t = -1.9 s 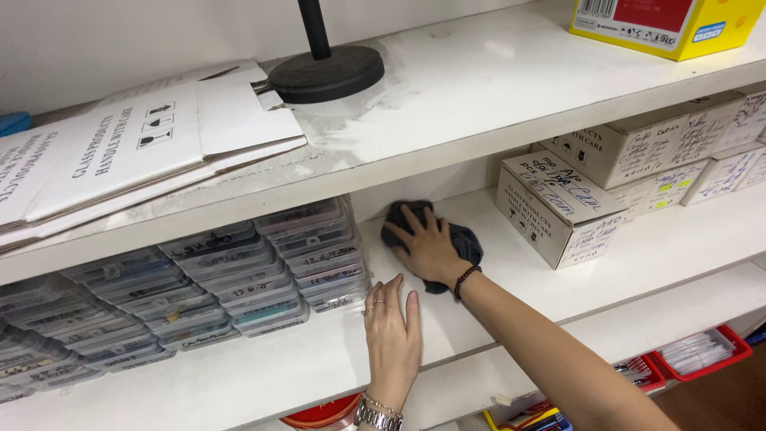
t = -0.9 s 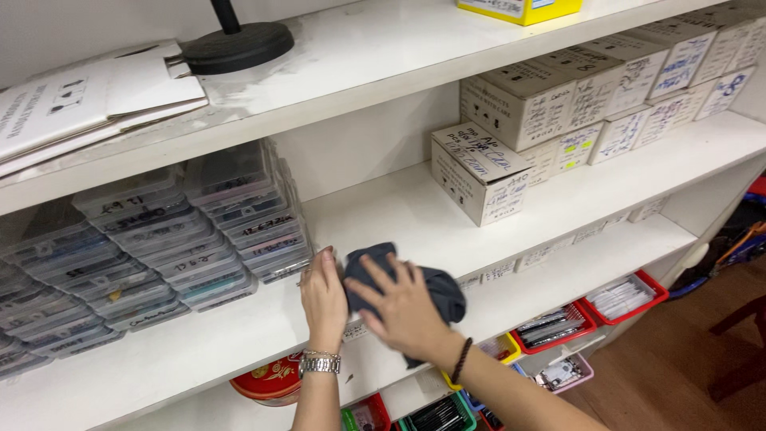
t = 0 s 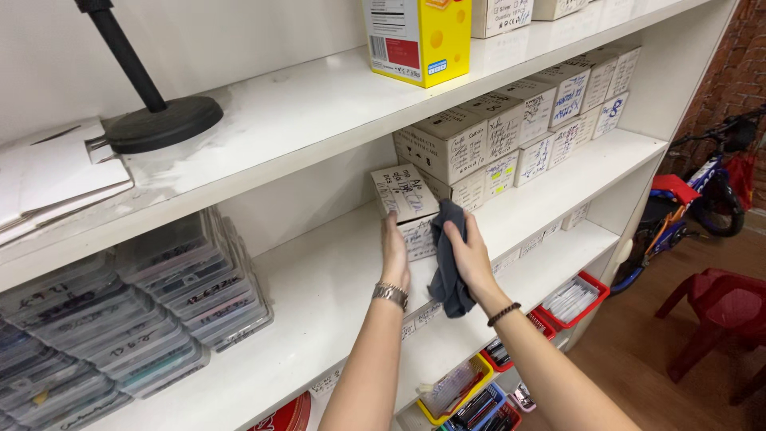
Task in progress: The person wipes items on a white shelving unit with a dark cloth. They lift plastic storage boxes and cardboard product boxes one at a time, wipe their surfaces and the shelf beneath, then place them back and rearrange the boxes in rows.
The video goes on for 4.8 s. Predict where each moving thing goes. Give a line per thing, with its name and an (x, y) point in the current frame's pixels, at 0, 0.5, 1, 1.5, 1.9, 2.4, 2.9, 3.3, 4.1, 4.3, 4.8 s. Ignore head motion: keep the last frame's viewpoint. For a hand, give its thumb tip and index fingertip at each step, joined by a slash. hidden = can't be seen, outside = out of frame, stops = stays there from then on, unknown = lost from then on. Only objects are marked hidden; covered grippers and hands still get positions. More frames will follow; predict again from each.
dark gray cloth: (450, 261) (420, 267) (450, 228) (425, 227) (461, 215) (396, 282) (398, 296) (422, 282) (475, 269) (480, 278) (483, 263)
cardboard box marked A10: (407, 208) (382, 231) (399, 239) (388, 242) (409, 257) (342, 236) (304, 237) (304, 245) stops
left hand: (392, 209)/(396, 210) (372, 265)/(354, 240) (377, 273)/(359, 244) (391, 260)/(358, 222) (400, 284)/(368, 233) (328, 246)/(347, 236) (288, 237)/(300, 234) (290, 246)/(266, 251) (419, 269)/(382, 245) (414, 265)/(379, 243) (358, 275)/(322, 252)
right hand: (450, 224)/(456, 211) (409, 271)/(405, 235) (449, 202)/(464, 170) (390, 240)/(383, 202) (429, 186)/(423, 184) (394, 260)/(399, 225) (361, 302)/(354, 276) (394, 275)/(386, 252) (437, 269)/(432, 245) (445, 269)/(448, 245) (450, 259)/(449, 238)

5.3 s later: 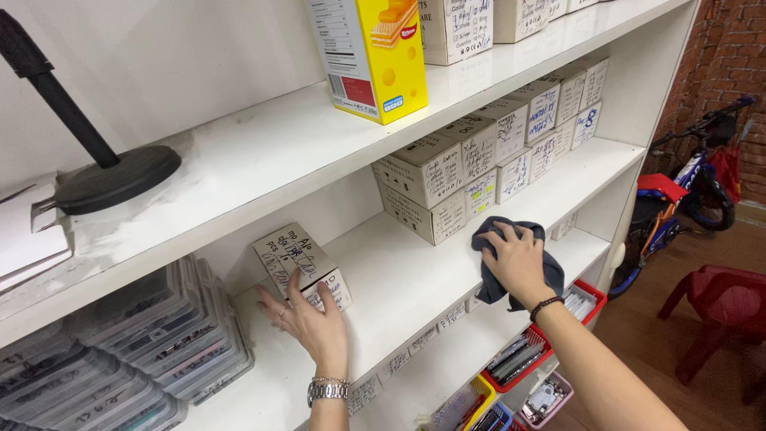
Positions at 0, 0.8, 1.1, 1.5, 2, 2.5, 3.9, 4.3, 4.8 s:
dark gray cloth: (515, 261) (466, 228) (501, 221) (505, 274) (473, 269) (459, 264) (537, 314) (513, 332) (531, 341)
cardboard box printed Glass Products: (420, 170) (417, 170) (413, 194) (458, 251) (450, 281) (435, 290) (492, 323) (465, 291) (451, 263)
left hand: (323, 283)/(298, 267) (400, 158)/(409, 166) (405, 215)/(387, 209) (434, 250)/(432, 239) (444, 276)/(430, 266) (434, 280)/(414, 267) (510, 362)/(458, 285) (475, 299)/(420, 266) (448, 263)/(398, 260)
right hand: (481, 253)/(479, 238) (448, 207)/(451, 161) (499, 194)/(504, 168) (486, 273)/(500, 223) (458, 257)/(447, 226) (437, 252)/(431, 216) (506, 273)/(494, 258) (513, 306)/(512, 284) (522, 297)/(519, 280)

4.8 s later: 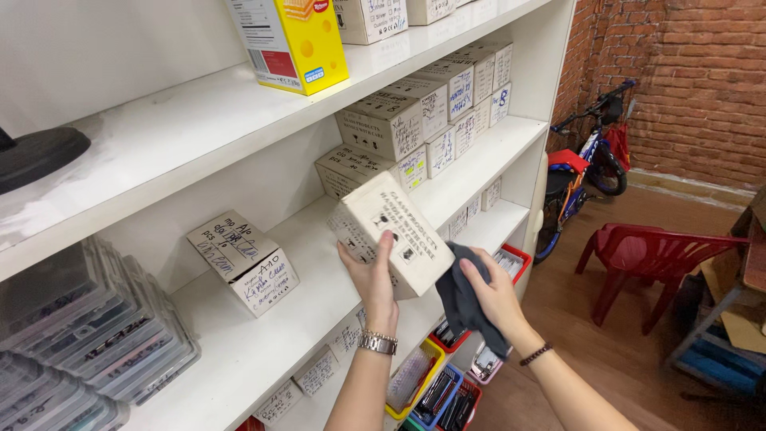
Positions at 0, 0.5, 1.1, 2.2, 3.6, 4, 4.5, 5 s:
dark gray cloth: (467, 297) (453, 240) (423, 240) (409, 215) (462, 218) (467, 215) (406, 225) (370, 205)
cardboard box printed Glass Products: (391, 235) (388, 235) (303, 231) (279, 231) stops
cardboard box marked mo clo pcs 40: (351, 170) (351, 170) (351, 170) (354, 171) (434, 234) (419, 275) (363, 257) (371, 260)
left hand: (389, 235)/(344, 241) (360, 229)/(381, 229) (332, 209)/(276, 208) (367, 174)/(362, 187) (449, 246)/(395, 214) (400, 294)/(375, 263) (345, 283)/(329, 261) (357, 296)/(334, 271)
right hand: (456, 259)/(454, 245) (459, 228)/(463, 207) (417, 213)/(417, 201) (406, 185)/(414, 172) (446, 206)/(449, 176) (463, 179)/(466, 163) (357, 246)/(348, 220) (340, 222)/(341, 199)

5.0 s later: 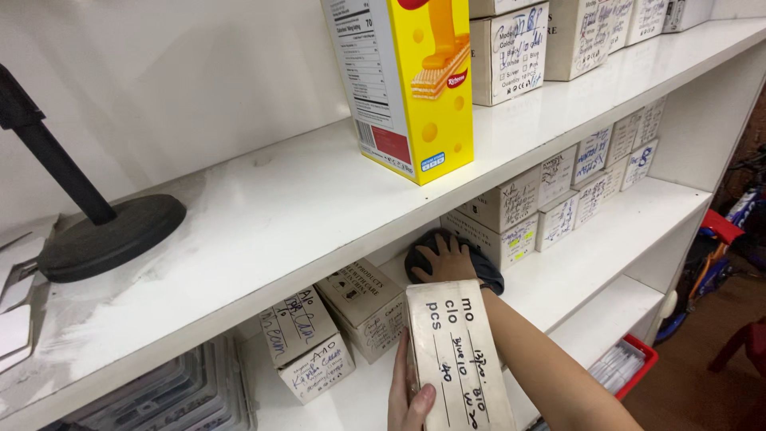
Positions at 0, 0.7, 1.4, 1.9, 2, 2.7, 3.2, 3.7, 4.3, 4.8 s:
dark gray cloth: (452, 259) (530, 312) (522, 303) (417, 285) (419, 281) (507, 297) (456, 266) (512, 294) (487, 351) (482, 335)
cardboard box marked mo clo pcs 40: (457, 357) (457, 352) (462, 294) (353, 271) (347, 277) (343, 282) stops
left hand: (430, 380)/(406, 334) (427, 360)/(402, 320) (421, 273)/(413, 252) (336, 234)/(304, 242) (364, 258)/(304, 244) (463, 326)/(444, 285) (479, 320)/(437, 289) (476, 313)/(434, 283) (449, 327)/(420, 301) (419, 326)/(405, 309)
right hand: (418, 273)/(421, 247) (492, 318)/(497, 292) (521, 265)/(519, 253) (409, 258)/(416, 224) (411, 255)/(421, 224) (466, 301)/(475, 261) (419, 271)/(422, 241) (468, 305)/(466, 276) (444, 358)/(438, 327) (451, 349)/(448, 315)

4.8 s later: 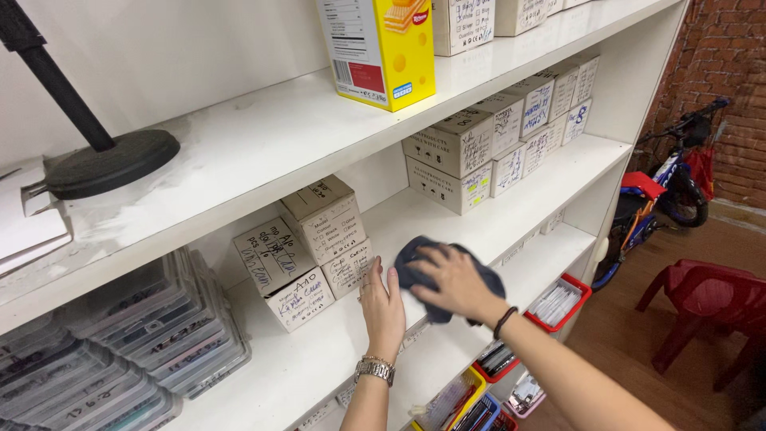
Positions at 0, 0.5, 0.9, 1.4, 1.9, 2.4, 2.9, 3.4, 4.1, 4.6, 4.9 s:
dark gray cloth: (448, 278) (443, 283) (505, 229) (485, 202) (510, 215) (466, 233) (459, 232) (489, 264) (542, 237) (542, 284) (528, 344)
cardboard box marked with black 8: (451, 140) (451, 140) (451, 140) (456, 137) (439, 168) (442, 227) (447, 259) (444, 254) (523, 311) (500, 282) (466, 242)
left hand: (392, 271)/(379, 259) (383, 277)/(370, 264) (424, 203)/(411, 198) (435, 150)/(427, 149) (419, 168)/(427, 171) (417, 231)/(414, 234) (413, 239)/(418, 239) (423, 237)/(418, 236) (488, 313)/(481, 271) (454, 284)/(479, 279) (443, 249)/(442, 232)
right hand: (421, 292)/(418, 263) (418, 302)/(416, 276) (491, 207)/(501, 175) (467, 176)/(482, 149) (508, 183)/(508, 173) (450, 237)/(455, 189) (436, 235)/(440, 203) (474, 227)/(474, 217) (526, 222)/(514, 231) (541, 255)/(511, 259) (551, 302)/(526, 288)

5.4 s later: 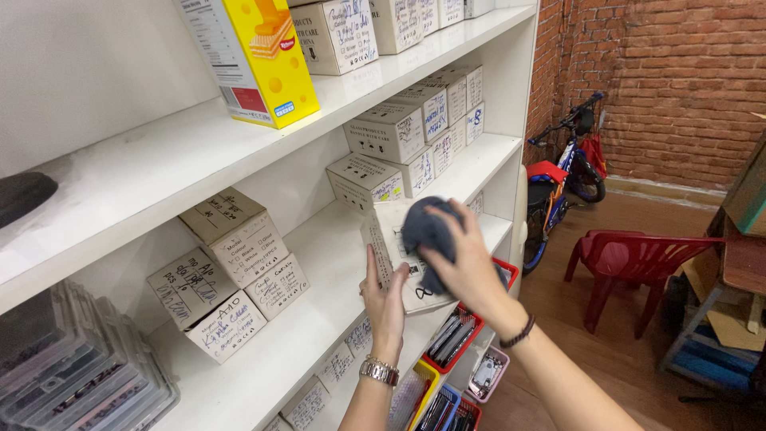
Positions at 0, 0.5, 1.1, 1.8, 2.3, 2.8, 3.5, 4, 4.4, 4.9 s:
dark gray cloth: (438, 242) (437, 271) (390, 259) (426, 221) (418, 217) (420, 235) (442, 245) (467, 251) (437, 295) (475, 272)
cardboard box marked with black 8: (405, 254) (387, 255) (328, 233) (305, 240) stops
cardboard box with yellow stickers: (365, 182) (365, 182) (365, 182) (365, 182) (354, 191) (343, 197) (407, 204) (455, 274) (413, 249) (436, 266)
left hand: (405, 266)/(368, 246) (379, 269)/(352, 257) (360, 255)/(325, 240) (384, 215)/(359, 203) (387, 209)/(357, 203) (359, 197)/(323, 207) (401, 219)/(381, 211) (438, 281)/(416, 255) (405, 269)/(379, 253) (428, 266)/(398, 250)
right hand: (420, 253)/(425, 214) (423, 258)/(423, 236) (383, 225)/(378, 222) (428, 186)/(420, 191) (411, 185)/(409, 185) (425, 200)/(412, 204) (417, 260)/(427, 221) (447, 257)/(445, 223) (430, 315)/(430, 279) (459, 270)/(469, 229)

